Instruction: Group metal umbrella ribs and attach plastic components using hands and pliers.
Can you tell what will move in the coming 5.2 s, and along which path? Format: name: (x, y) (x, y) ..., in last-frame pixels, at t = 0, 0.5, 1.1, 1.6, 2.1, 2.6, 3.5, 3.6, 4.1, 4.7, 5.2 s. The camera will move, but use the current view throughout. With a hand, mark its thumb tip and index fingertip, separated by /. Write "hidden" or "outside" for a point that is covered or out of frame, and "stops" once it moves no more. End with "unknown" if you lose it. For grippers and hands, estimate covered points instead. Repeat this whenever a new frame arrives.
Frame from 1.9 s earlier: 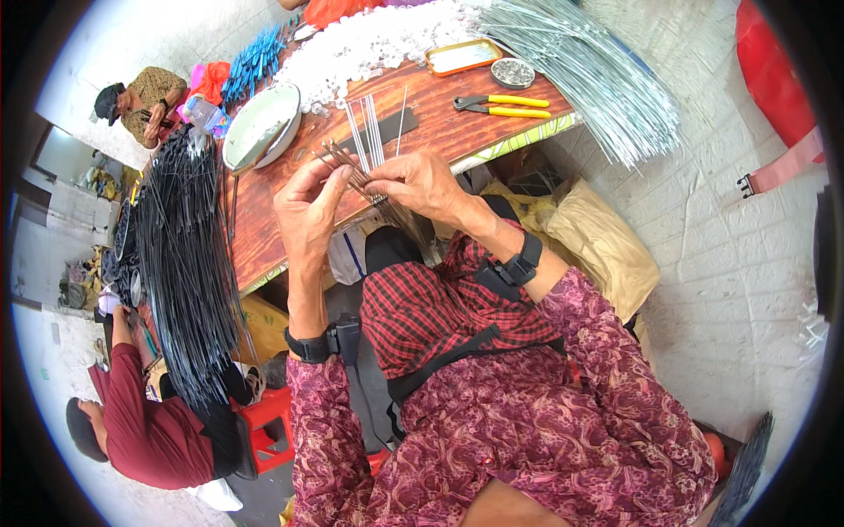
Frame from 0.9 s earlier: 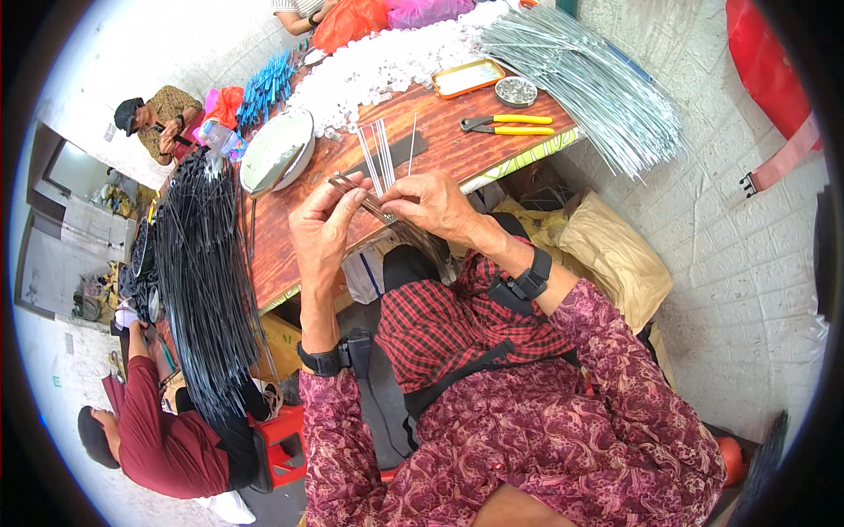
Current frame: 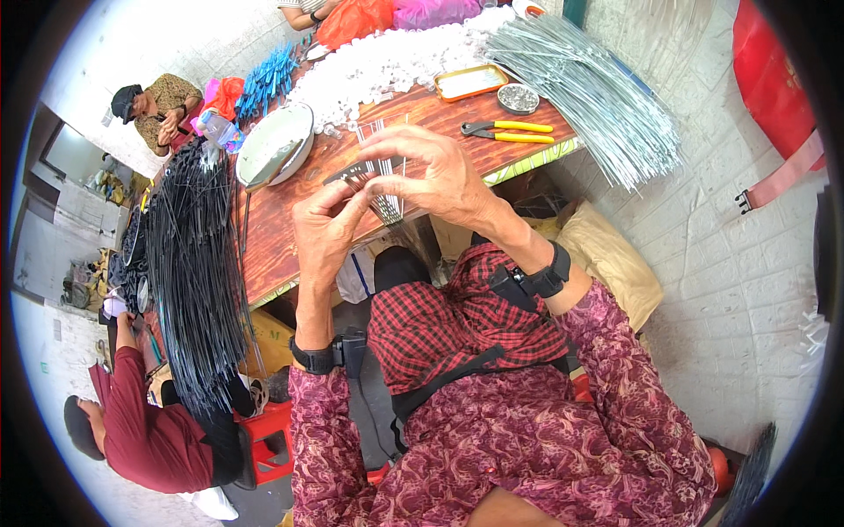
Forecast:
left hand: (367, 192)/(368, 176) (382, 205)/(383, 190) (372, 205)/(375, 189) (362, 204)/(362, 190) (363, 200)/(362, 185) (362, 203)/(361, 188) (360, 197)/(356, 180) (361, 197)/(358, 180) (370, 201)/(371, 187) (363, 181)/(359, 158) (360, 182)/(361, 166)
right hand: (376, 185)/(370, 154) (372, 189)/(372, 180) (371, 184)/(366, 175) (368, 180)/(364, 171) (363, 179)/(360, 168) (363, 180)/(359, 168) (360, 175)/(362, 163) (361, 175)/(363, 163) (366, 181)/(362, 167) (366, 186)/(367, 176) (372, 196)/(377, 190)

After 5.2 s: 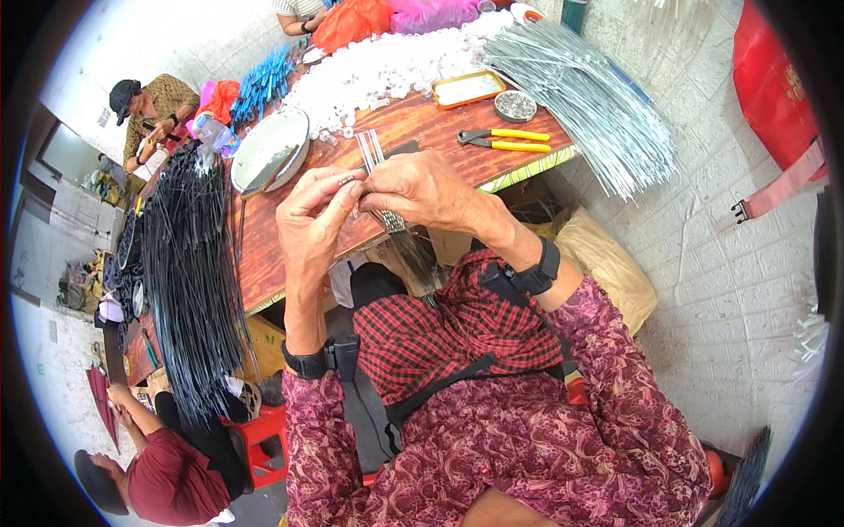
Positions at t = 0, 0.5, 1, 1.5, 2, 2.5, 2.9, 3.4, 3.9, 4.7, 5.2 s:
single metal umbrella rib: hidden hidden hidden hidden hidden (415, 52) (404, 42) (418, 37) (424, 64) (478, 93) (403, 186)
right hand: (367, 205)/(372, 198) (390, 174)/(401, 178) (376, 197)/(388, 195) (407, 161)/(410, 167) outside outside (391, 21)/(399, 30) (409, 17)/(406, 34) (413, 45)/(408, 60) (472, 50)/(473, 60) (404, 191)/(409, 187)

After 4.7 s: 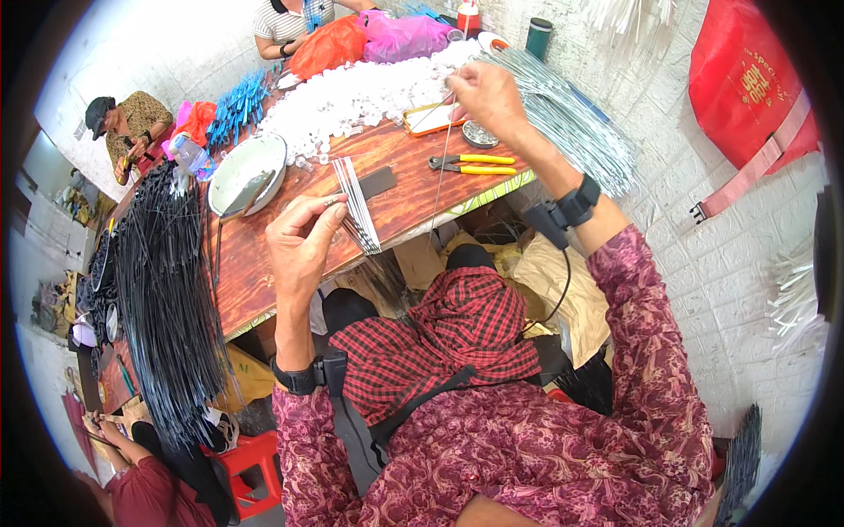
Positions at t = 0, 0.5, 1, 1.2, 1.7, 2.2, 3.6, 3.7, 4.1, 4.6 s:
bundle of metal umbrella ribs: (367, 242) (367, 240) (365, 241) (368, 241) (366, 242) (363, 241) (362, 227) (360, 228) (366, 227) (364, 219)
single metal umbrella rib: (451, 121) (380, 210) (376, 229) (378, 231) hidden hidden hidden hidden hidden hidden
right hand: (447, 80)/(447, 89) (382, 215)/(386, 211) (385, 239)/(384, 230) (383, 238)/(382, 231) (378, 242)/(377, 236) (378, 246)/(373, 237) (369, 250)/(366, 241) (366, 251)/(364, 242) (425, 169)/(419, 165) (434, 123)/(434, 121)

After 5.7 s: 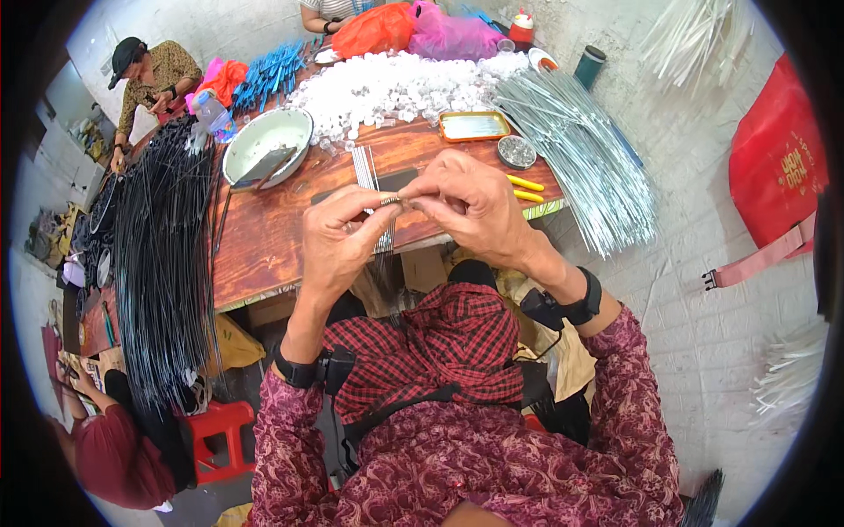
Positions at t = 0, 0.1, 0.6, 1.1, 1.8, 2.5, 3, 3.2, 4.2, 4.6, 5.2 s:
bundle of metal umbrella ribs: (381, 237) (380, 240) (382, 241) (382, 241) (384, 243) (379, 233) (375, 229) (371, 222) (375, 233) (373, 225) (370, 222)
thin metal threading wire: (406, 196) (401, 194) (403, 201) (394, 201) (383, 209) (372, 216) (364, 209) (371, 204) (364, 278) (393, 247) (394, 243)
left hand: (390, 212)/(392, 199) (388, 212)/(389, 198) (388, 215)/(390, 202) (387, 215)/(391, 202) (367, 208)/(373, 203) (391, 247)/(402, 246) (395, 252)/(408, 244) (389, 245)/(402, 242) (392, 263)/(401, 254) stops
right hand: (421, 203)/(410, 193) (418, 202)/(406, 193) (413, 202)/(405, 188) (404, 205)/(407, 192) (354, 205)/(348, 189) (382, 222)/(378, 207) (372, 221)/(363, 201) (424, 203)/(418, 189) (386, 185)/(381, 175) (384, 191)/(375, 177) (392, 165)/(380, 151)

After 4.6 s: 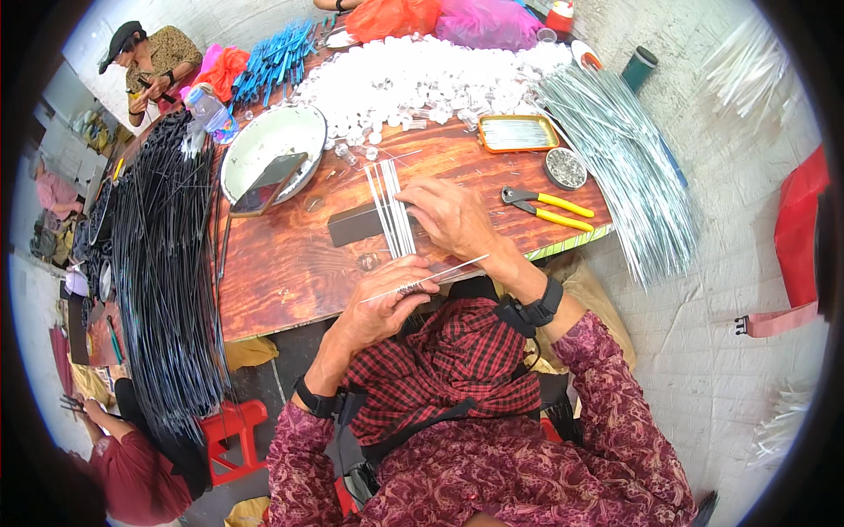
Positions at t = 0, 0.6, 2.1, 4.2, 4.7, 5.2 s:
right hand: (414, 210)/(404, 194) (424, 179)/(410, 163) (430, 158)/(412, 155) (428, 160)/(410, 155) unknown

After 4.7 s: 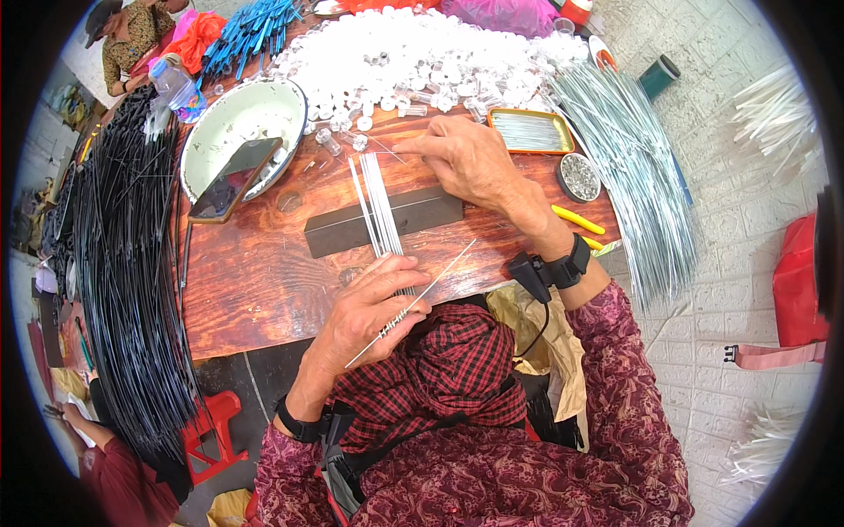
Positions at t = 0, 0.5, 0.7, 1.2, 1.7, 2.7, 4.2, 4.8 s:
bundle of metal umbrella ribs: (392, 257) (393, 257) (393, 258) (392, 259) (393, 262) (402, 273) hidden (400, 270)
thin metal threading wire: (411, 303) (411, 307) (411, 308) (412, 310) (438, 346) (493, 385) hidden (475, 383)

